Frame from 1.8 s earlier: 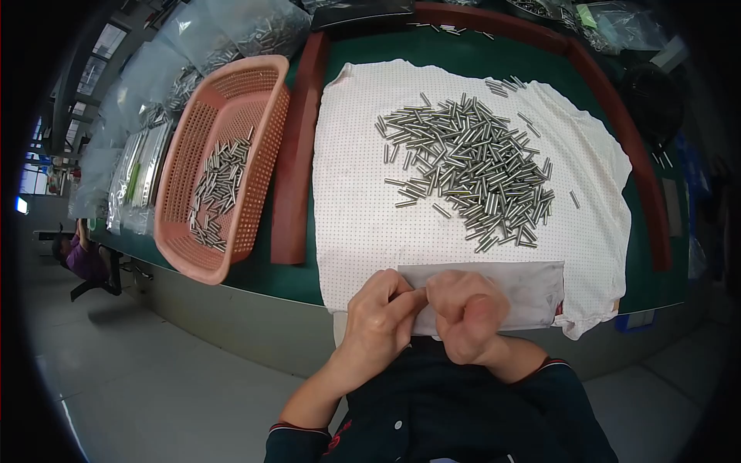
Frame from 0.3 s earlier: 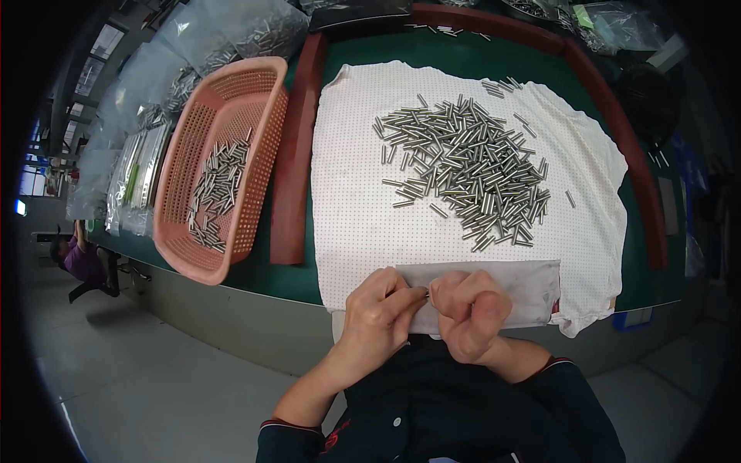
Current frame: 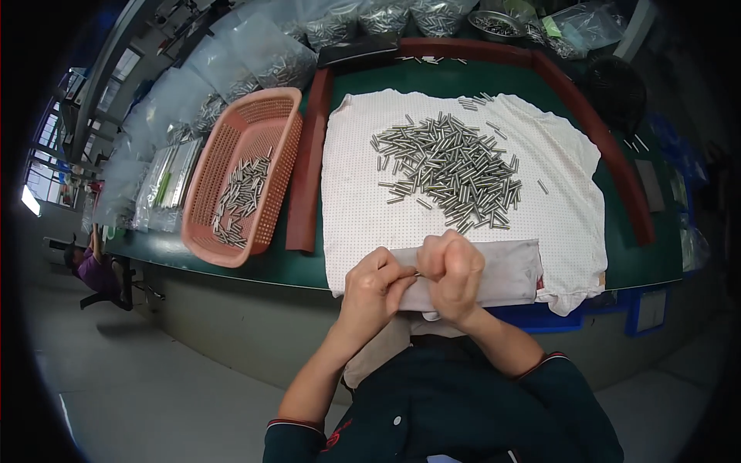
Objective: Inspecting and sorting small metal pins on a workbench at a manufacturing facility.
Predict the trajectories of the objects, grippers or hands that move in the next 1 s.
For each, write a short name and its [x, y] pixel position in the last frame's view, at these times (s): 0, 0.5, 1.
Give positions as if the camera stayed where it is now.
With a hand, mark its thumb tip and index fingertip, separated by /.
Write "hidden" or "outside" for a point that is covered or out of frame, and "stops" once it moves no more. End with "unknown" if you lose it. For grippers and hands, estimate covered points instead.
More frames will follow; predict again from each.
small steel pin: [415, 274] [401, 269] [386, 263]
left hand: [405, 280]/[406, 273] [397, 282]/[399, 277] [380, 264]/[385, 248]
right hand: [454, 235]/[442, 265] [545, 215]/[537, 246] [544, 218]/[536, 249]

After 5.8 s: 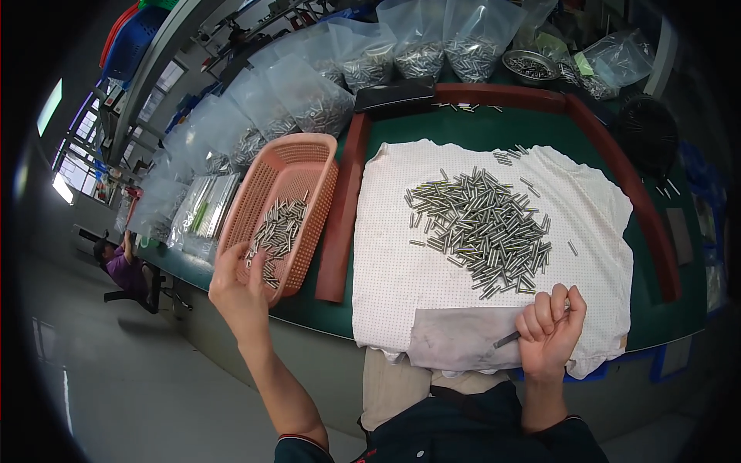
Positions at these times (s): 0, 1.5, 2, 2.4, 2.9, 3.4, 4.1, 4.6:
slim metal deburring tool: hidden hidden [526, 329] [526, 329] [526, 330] [509, 331] [465, 318] [459, 318]
small steel pin: [417, 243] hidden [421, 266] [411, 261] [432, 297] [435, 327] stops
left hand: [252, 258]/[242, 248] [444, 275]/[449, 267] [418, 265]/[424, 255] [397, 254]/[403, 254] [427, 298]/[425, 290] [420, 337]/[424, 328] [425, 332]/[428, 324] [427, 336]/[429, 326]

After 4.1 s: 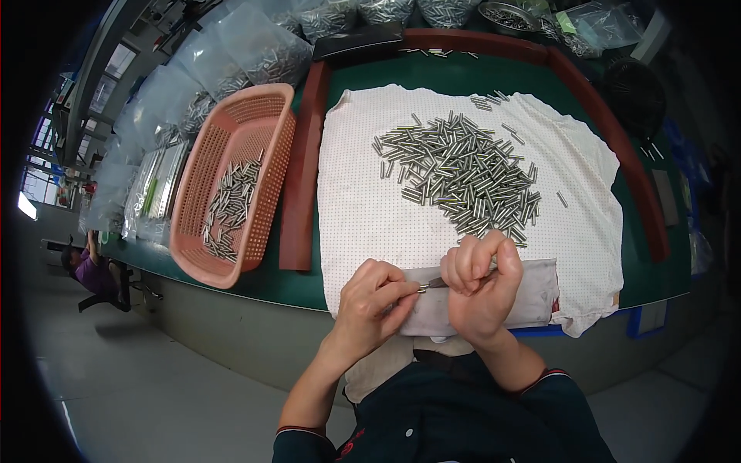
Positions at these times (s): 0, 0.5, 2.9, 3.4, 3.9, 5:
slim metal deburring tool: [456, 278] [451, 278] [525, 285] [525, 285] [526, 285] hidden
left hand: [408, 296]/[410, 287] [410, 299]/[411, 289] [397, 199]/[401, 191] [402, 206]/[406, 197] [402, 210]/[407, 200] [391, 205]/[391, 194]
right hand: [502, 241]/[478, 273] [508, 251]/[473, 281] [569, 239]/[560, 271] unknown

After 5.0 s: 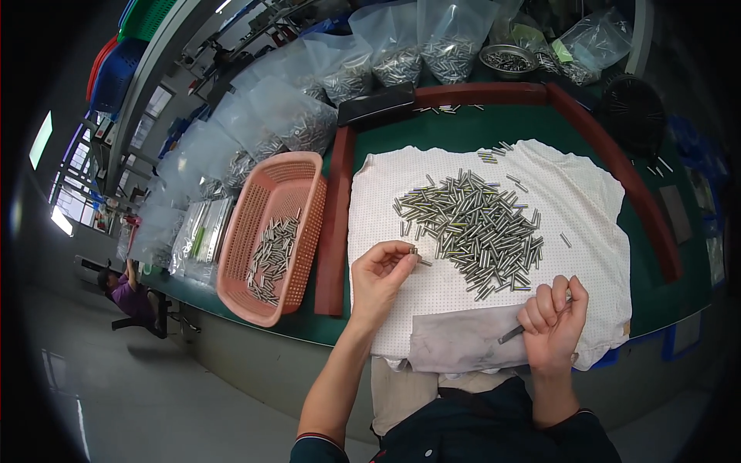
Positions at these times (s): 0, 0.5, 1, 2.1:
small steel pin: [413, 251] [401, 252] [403, 256] [432, 333]
left hand: [410, 259]/[409, 249] [396, 254]/[397, 241] [388, 257]/[389, 254] [422, 340]/[423, 331]

